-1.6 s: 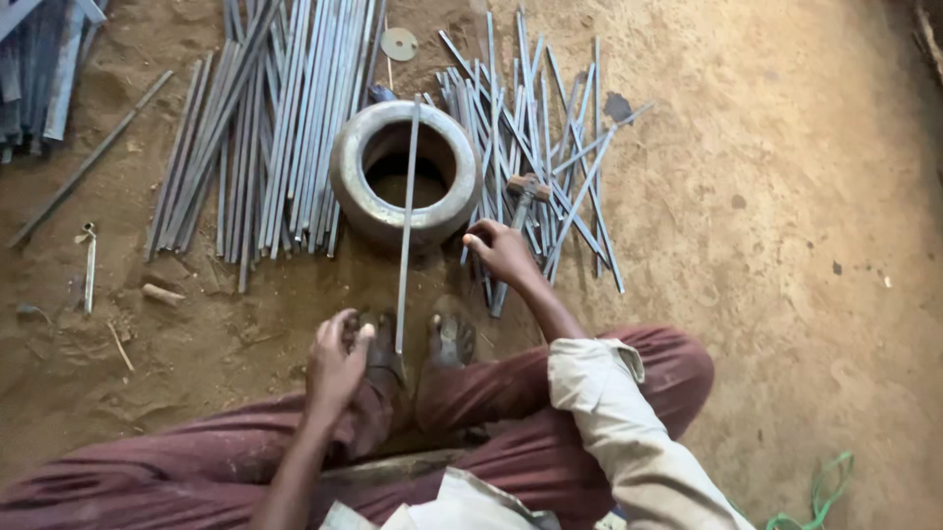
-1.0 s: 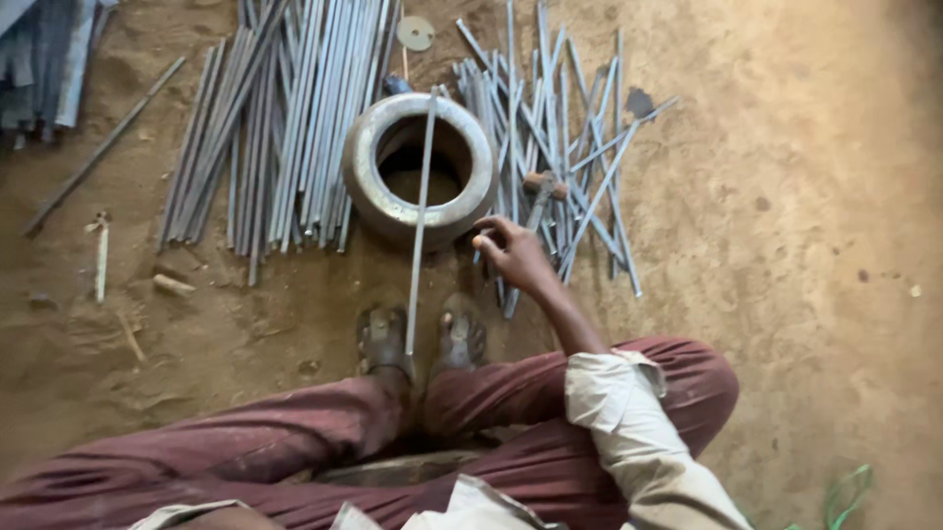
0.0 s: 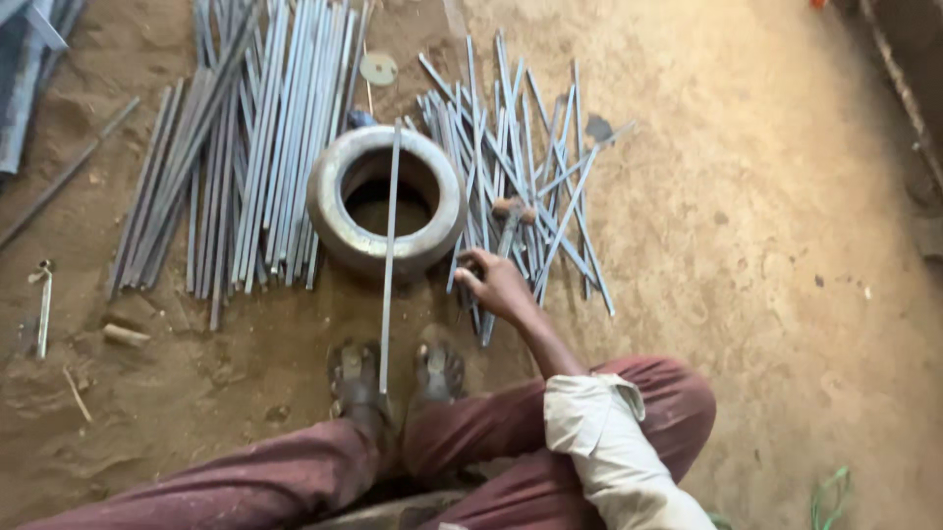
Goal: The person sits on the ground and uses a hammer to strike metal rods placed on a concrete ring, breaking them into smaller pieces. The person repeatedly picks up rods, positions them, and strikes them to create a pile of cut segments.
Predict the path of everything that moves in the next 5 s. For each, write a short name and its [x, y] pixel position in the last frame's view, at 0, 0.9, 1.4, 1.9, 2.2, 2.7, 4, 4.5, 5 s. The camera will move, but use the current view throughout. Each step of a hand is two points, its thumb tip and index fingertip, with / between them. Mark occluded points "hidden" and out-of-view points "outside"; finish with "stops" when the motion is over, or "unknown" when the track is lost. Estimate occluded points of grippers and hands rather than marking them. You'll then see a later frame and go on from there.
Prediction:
hammer with rusty head and metal handle: [508, 231] [535, 230] [441, 210] [477, 169] [401, 194] [474, 159] [440, 188] [495, 169] [481, 164]
thin square metal rod: [390, 253] [409, 226] [397, 232] [376, 269] [371, 261] [383, 273] [365, 258] [368, 282] [400, 251]
left hand: [480, 404]/[477, 302] [391, 326]/[395, 325] [356, 328]/[355, 333] [317, 346]/[307, 355] [314, 343]/[303, 354] [324, 357]/[315, 367] [301, 338]/[296, 343] [299, 363]/[291, 370] [362, 341]/[362, 357]
right hand: [460, 273]/[462, 259] [519, 226]/[517, 229] [495, 214]/[495, 197] [532, 213]/[533, 192] [480, 212]/[487, 211] [525, 217]/[531, 198] [500, 208]/[500, 216] [544, 213]/[536, 194] [540, 206]/[526, 202]

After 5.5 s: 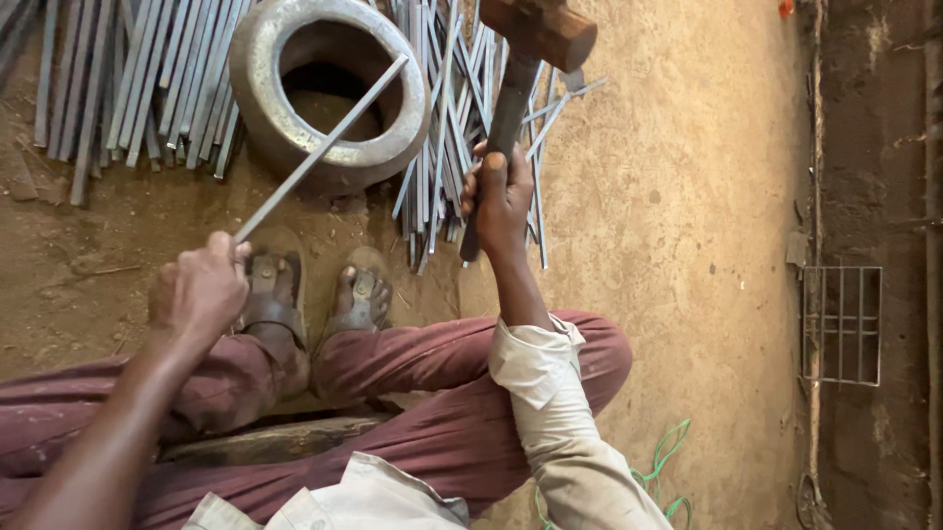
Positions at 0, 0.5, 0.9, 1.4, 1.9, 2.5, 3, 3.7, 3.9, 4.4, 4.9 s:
hammer with rusty head and metal handle: [510, 106] [480, 91] [632, 61] [480, 106] [444, 154] [445, 151] [441, 150] [444, 151] [443, 148] [475, 111] [457, 98]
thin square metal rod: [321, 150] [318, 141] [319, 147] [313, 153] [353, 173] [419, 174] [427, 174] [427, 173] [419, 171] [373, 185] [378, 184]
left hand: [235, 251]/[226, 269] [224, 242]/[212, 254] [216, 244]/[208, 259] [243, 245]/[235, 252] [321, 266]/[334, 276] [419, 237]/[445, 225] [422, 226]/[438, 221] [425, 239]/[437, 224] [420, 251]/[426, 232] [350, 304]/[342, 302] [349, 296]/[338, 308]
right hand: [493, 155]/[480, 154] [466, 126]/[462, 132] [565, 98]/[544, 103] [469, 141]/[456, 163] [443, 179]/[441, 203] [441, 176]/[439, 197] [439, 178]/[434, 197] [440, 176]/[433, 197] [439, 176]/[434, 198] [469, 138]/[455, 158] [462, 112]/[455, 133]

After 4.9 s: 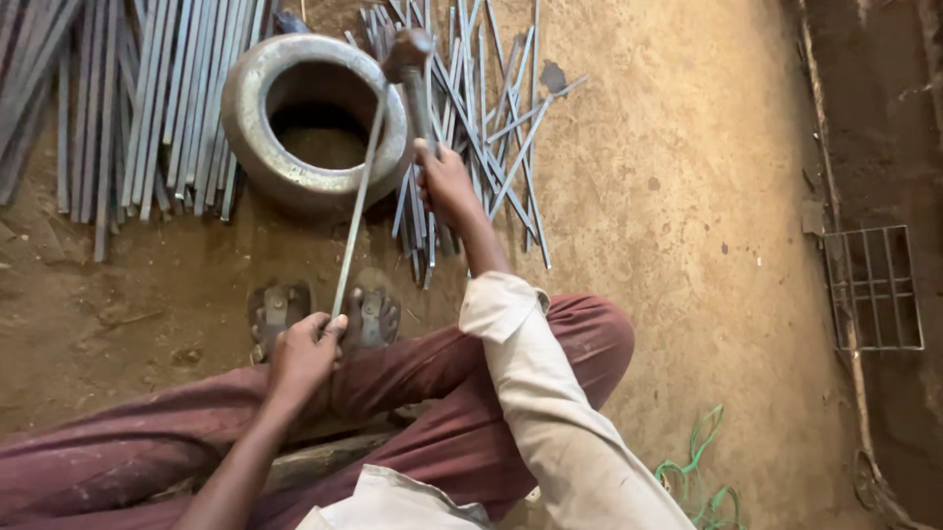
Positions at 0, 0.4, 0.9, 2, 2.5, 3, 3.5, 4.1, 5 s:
hammer with rusty head and metal handle: [420, 118] [420, 152] [419, 156] [412, 152] [406, 153] [520, 65] [421, 146] [423, 153] [578, 249]
thin square metal rod: [358, 209] [355, 223] [354, 208] [353, 201] [335, 192] [340, 185] [332, 196] [334, 188] [432, 146]
left hand: [343, 318]/[335, 332] [340, 310]/[350, 323] [340, 312]/[341, 326] [353, 315]/[359, 317] [329, 293]/[338, 309] [313, 294]/[311, 311] [312, 290]/[322, 308] [341, 281]/[355, 294] [317, 148]/[312, 100]
right hand: [426, 129]/[424, 150] [420, 179]/[424, 197] [417, 183]/[418, 200] [412, 181]/[413, 200] [406, 179]/[403, 199] [474, 112]/[467, 103] [416, 168]/[424, 190] [420, 169]/[416, 191] [584, 261]/[557, 260]

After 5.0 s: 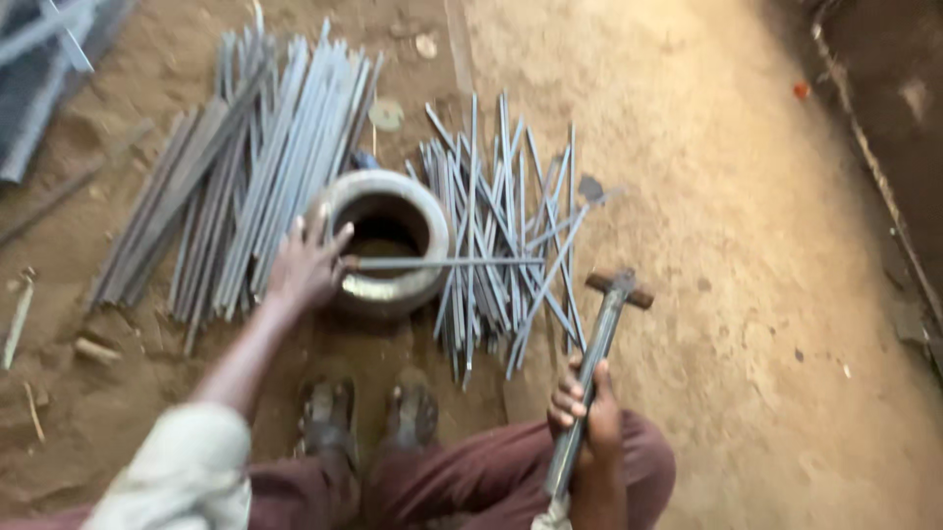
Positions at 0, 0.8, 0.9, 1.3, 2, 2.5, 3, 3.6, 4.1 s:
hammer with rusty head and metal handle: [597, 353] [573, 371] [573, 399] [600, 460] [556, 351] [513, 371] [552, 383] [505, 369] [490, 367]
thin square metal rod: [442, 262] [396, 298] [396, 298] [396, 298] [396, 298] [396, 298] [399, 308] [364, 283] [384, 286]
left hand: [354, 262]/[352, 224] [327, 418]/[301, 404] [327, 446]/[291, 427] [325, 452]/[298, 462] [339, 462]/[317, 483] [312, 466]/[292, 456] [374, 416]/[380, 418] [377, 360]/[384, 376] [403, 368]/[398, 367]
right hand: [604, 366]/[575, 365] [586, 390]/[543, 390] [591, 421]/[543, 420] [613, 482]/[559, 477] [567, 395]/[529, 398] [522, 403]/[494, 406] [558, 386]/[528, 392] [512, 386]/[493, 395] [495, 384]/[480, 395]

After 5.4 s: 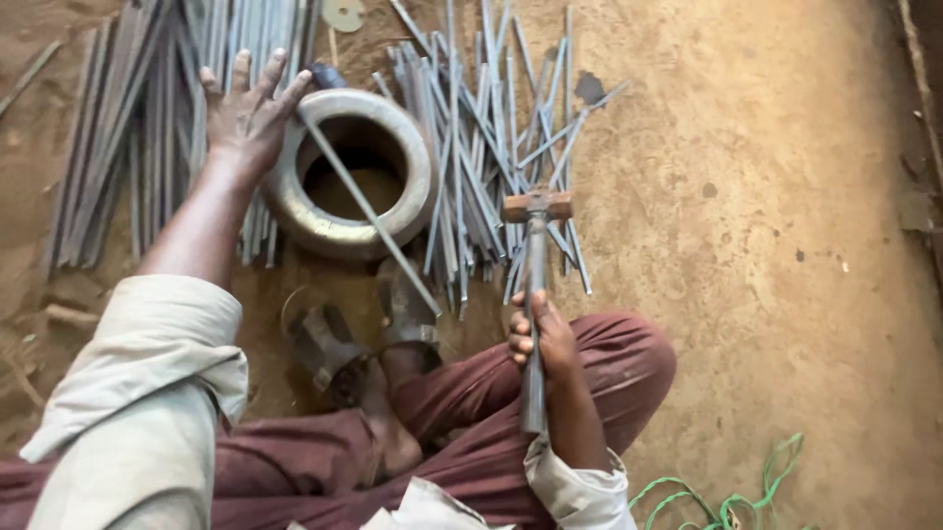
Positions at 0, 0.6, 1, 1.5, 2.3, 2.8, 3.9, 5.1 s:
hammer with rusty head and metal handle: [536, 277] [532, 275] [529, 290] [520, 287] [516, 285] [512, 284] [565, 255] [477, 117]
thin square metal rod: [367, 209] [339, 199] [261, 280] [257, 354] [284, 297] [290, 305] [274, 275] [301, 234]
left hand: [279, 123]/[303, 78] [212, 289]/[213, 280] [353, 351]/[340, 320] [405, 380]/[402, 354] [397, 311]/[400, 312] [397, 307]/[390, 285] [372, 308]/[359, 300] [364, 286]/[376, 312]
right hand: [543, 293]/[520, 298] [540, 292]/[515, 299] [537, 300]/[515, 308] [529, 298]/[508, 308] [526, 298]/[506, 308] [521, 298]/[502, 308] [521, 305]/[522, 284] [421, 165]/[424, 153]

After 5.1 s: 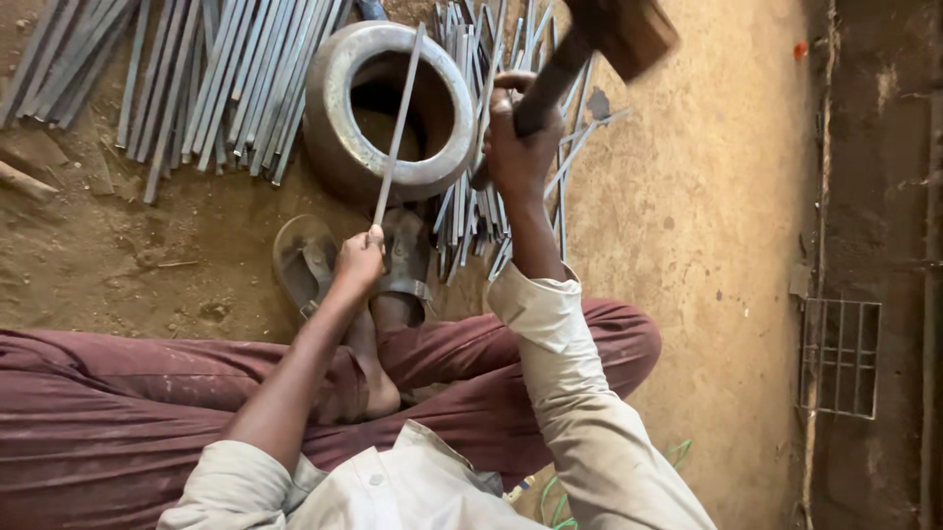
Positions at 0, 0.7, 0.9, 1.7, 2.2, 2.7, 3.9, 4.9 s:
hammer with rusty head and metal handle: [557, 77] [478, 174] [472, 184] [545, 115] [500, 113] [476, 157] stops
thin square metal rod: [398, 135] [403, 160] [412, 163] [395, 150] [392, 145] [435, 159] [415, 131] [411, 136]
left hand: [374, 222]/[378, 252] [395, 238]/[403, 235] [412, 239]/[416, 236] [336, 256]/[331, 220] [337, 245]/[335, 219] [429, 231]/[432, 221] [420, 193]/[428, 199] [418, 187]/[434, 190]
right hand: [492, 108]/[496, 98] [455, 196]/[465, 203] [449, 211]/[458, 218] [498, 137]/[510, 131] [466, 156]/[471, 156] [458, 192]/[464, 196] [459, 198]/[461, 202] [458, 196]/[458, 202]

